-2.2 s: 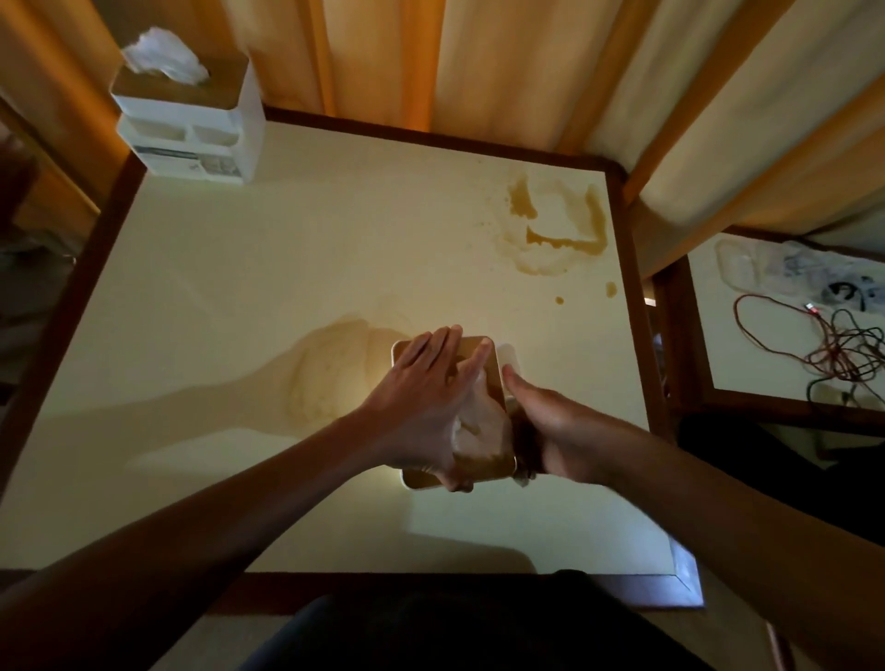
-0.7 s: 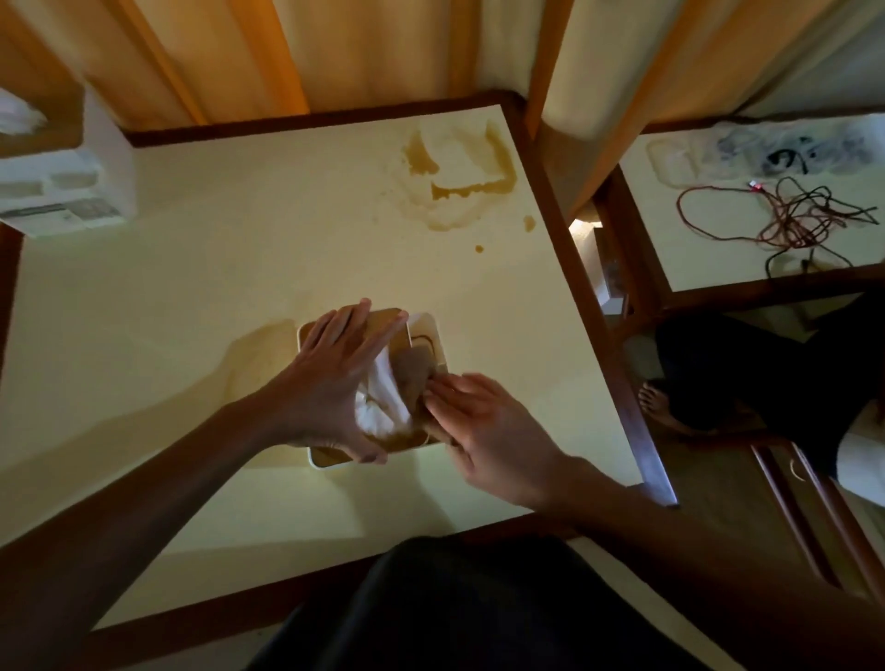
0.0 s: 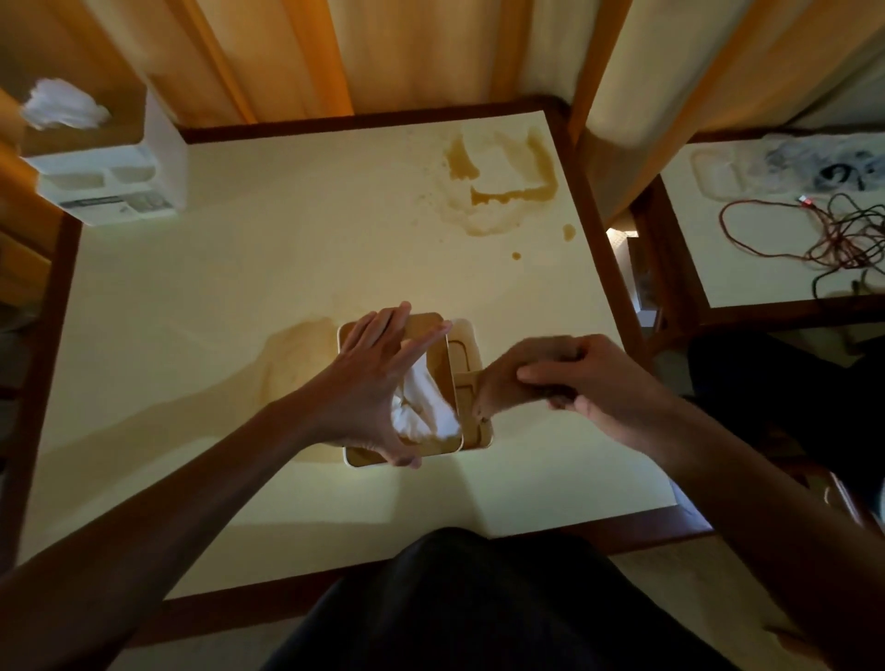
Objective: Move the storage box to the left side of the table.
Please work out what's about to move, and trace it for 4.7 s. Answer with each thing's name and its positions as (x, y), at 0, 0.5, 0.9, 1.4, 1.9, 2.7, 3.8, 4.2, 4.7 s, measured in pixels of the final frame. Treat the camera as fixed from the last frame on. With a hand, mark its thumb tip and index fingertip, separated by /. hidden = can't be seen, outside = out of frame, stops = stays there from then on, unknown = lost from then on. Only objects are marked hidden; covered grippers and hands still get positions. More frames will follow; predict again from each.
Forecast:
brown towel: (519, 374) (484, 397) (473, 392) (482, 421) (480, 389) (473, 386) (471, 430) (472, 440) (479, 436)
left hand: (423, 469)/(452, 320) (421, 468)/(448, 322) (420, 465)/(451, 320) (425, 464)/(446, 320) (425, 462)/(447, 321) (423, 465)/(451, 323) (422, 473)/(452, 334) stops
right hand: (519, 379)/(514, 367) (490, 459)/(482, 445) (523, 446)/(507, 437) (505, 454)/(482, 438) (492, 433)/(479, 415) (487, 418)/(482, 415) (483, 437)/(486, 447) (485, 444)/(495, 457) (490, 428)/(487, 440)

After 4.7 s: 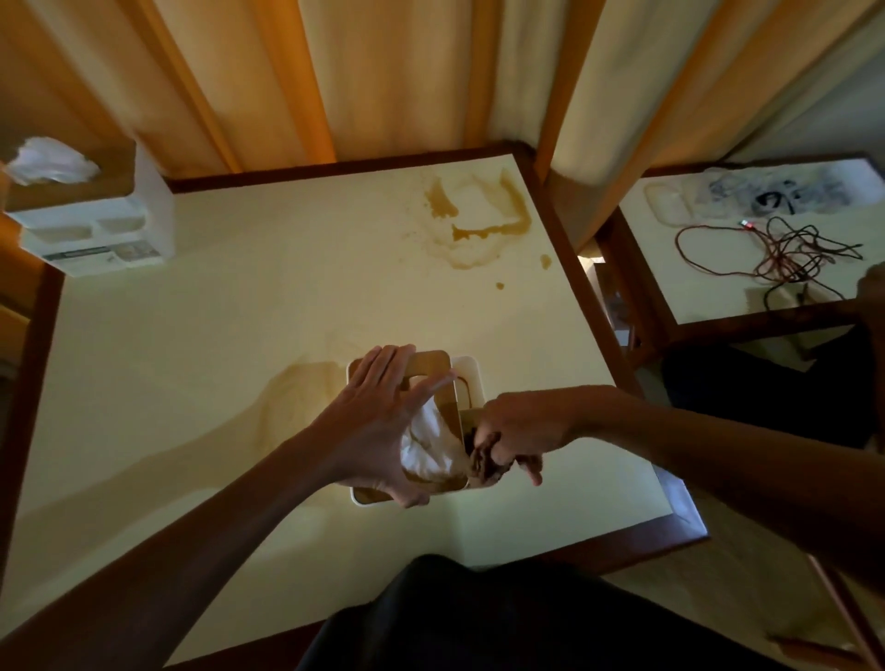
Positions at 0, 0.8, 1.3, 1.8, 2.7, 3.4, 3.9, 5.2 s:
white tissue storage box with wooden lid: (413, 426) (410, 417) (418, 437) (406, 443) (395, 447) (400, 447) (369, 439) (368, 410)
brown towel: (484, 459) (495, 370) (468, 407) (452, 397) (447, 402) (467, 398) (520, 388) (416, 424)
left hand: (431, 506)/(455, 367) (407, 492)/(442, 347) (435, 518)/(417, 359) (440, 519)/(406, 365) (432, 515)/(404, 368) (439, 506)/(405, 358) (409, 409)/(360, 268) (392, 440)/(387, 306)
right hand: (495, 450)/(492, 463) (488, 388)/(500, 382) (423, 386)/(429, 390) (404, 313)/(420, 384) (403, 337)/(420, 406) (464, 393)/(467, 400) (538, 380)/(510, 380) (438, 409)/(413, 414)

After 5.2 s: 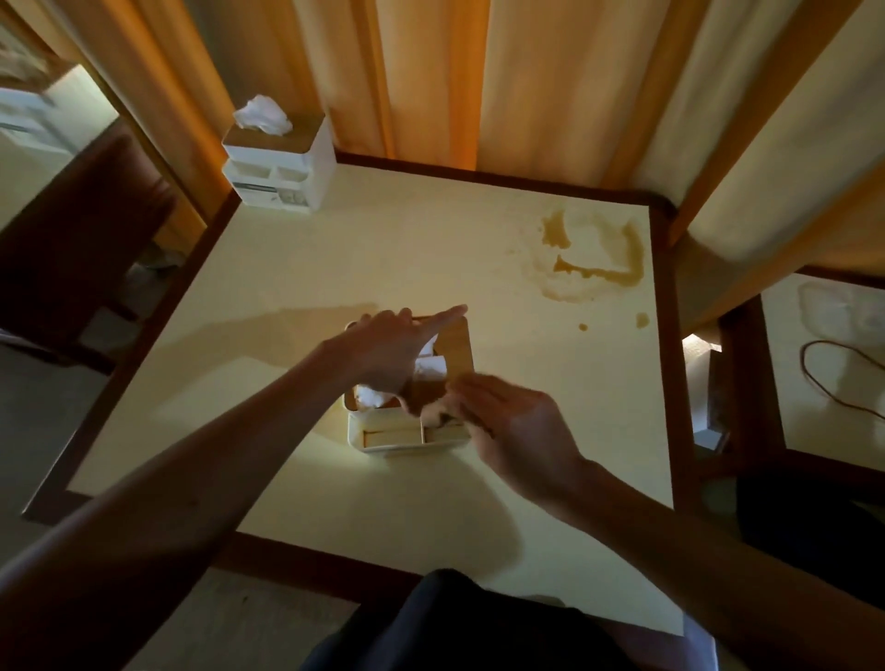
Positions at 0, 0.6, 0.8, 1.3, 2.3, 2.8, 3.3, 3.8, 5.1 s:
white tissue storage box with wooden lid: (409, 385) (412, 383) (412, 383) (414, 383) (416, 344) stops
brown towel: (442, 411) (441, 423) (437, 426) (438, 428) (449, 451) (372, 488) (360, 486) (361, 472) (580, 436)
left hand: (421, 421)/(462, 302) (421, 420)/(462, 304) (425, 420)/(462, 304) (419, 419)/(460, 300) (407, 367)/(447, 289) (371, 500)/(389, 467) (348, 481)/(362, 479) (360, 434)/(362, 444) (499, 427)/(525, 414)
right hand: (466, 405)/(444, 401) (464, 454)/(452, 445) (474, 462)/(464, 456) (475, 451)/(465, 448) (476, 463)/(482, 477) (419, 450)/(373, 473) (364, 476)/(355, 483) (391, 490)/(392, 495) (556, 439)/(577, 413)

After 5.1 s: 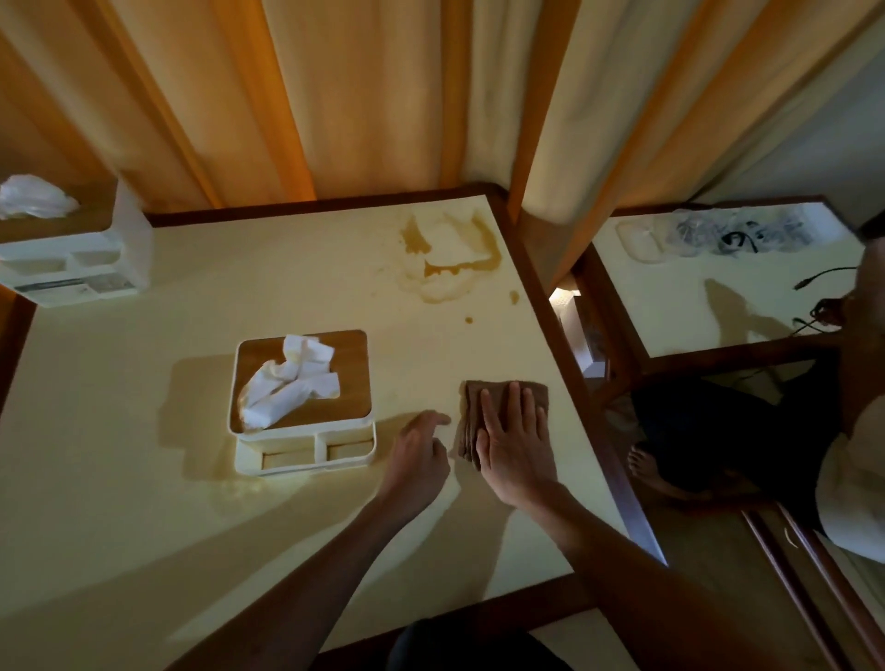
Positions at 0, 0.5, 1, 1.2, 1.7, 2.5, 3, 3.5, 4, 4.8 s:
brown towel: (501, 418) (508, 295) (465, 211) (382, 214) (477, 228) (475, 287) (500, 321) (488, 347) (524, 416) (396, 540)
left hand: (428, 442)/(447, 419) (406, 328)/(395, 297) (347, 256)/(327, 229) (331, 276)/(295, 234) (326, 287)/(290, 237) (328, 291)/(318, 264) (360, 302)/(361, 274) (393, 323)/(392, 314) (419, 352)/(424, 340) (292, 526)/(304, 507)
right hand: (483, 430)/(491, 398) (490, 297)/(500, 277) (447, 214)/(457, 196) (363, 220)/(367, 197) (464, 230)/(478, 217) (449, 288)/(463, 280) (491, 332)/(478, 306) (464, 354)/(469, 325) (501, 428)/(512, 395) (370, 542)/(374, 505)

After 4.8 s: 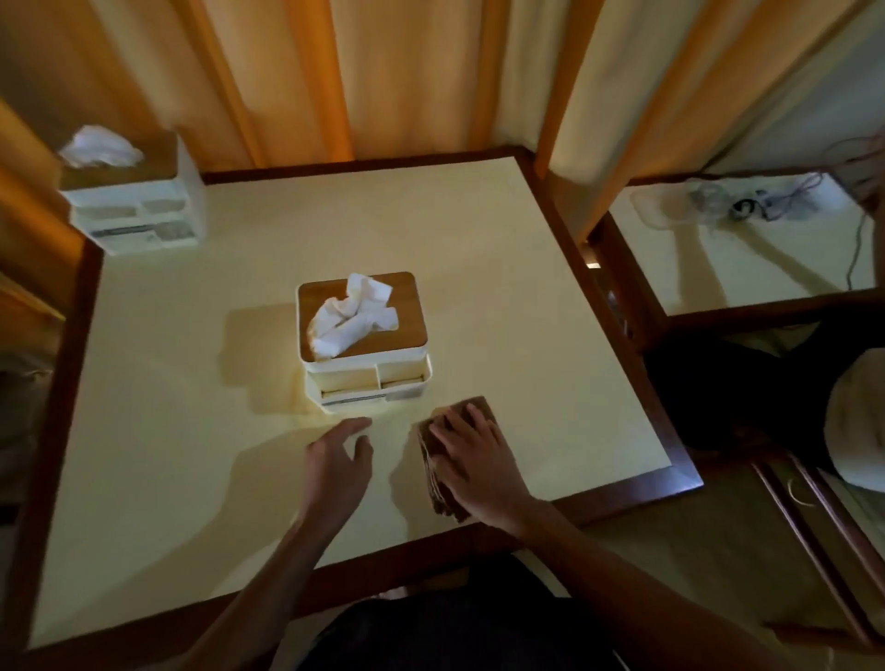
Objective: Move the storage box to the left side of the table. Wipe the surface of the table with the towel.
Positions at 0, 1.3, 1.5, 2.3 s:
white tissue storage box with wooden lid: (364, 339) (484, 175) (486, 163) (492, 162)
left hand: (362, 442)/(371, 426) (478, 196)/(474, 191) (490, 188)/(471, 176) (498, 191)/(490, 173)
right hand: (435, 453)/(433, 426) (533, 186)/(525, 186) (535, 172)/(529, 165) (541, 172)/(538, 167)

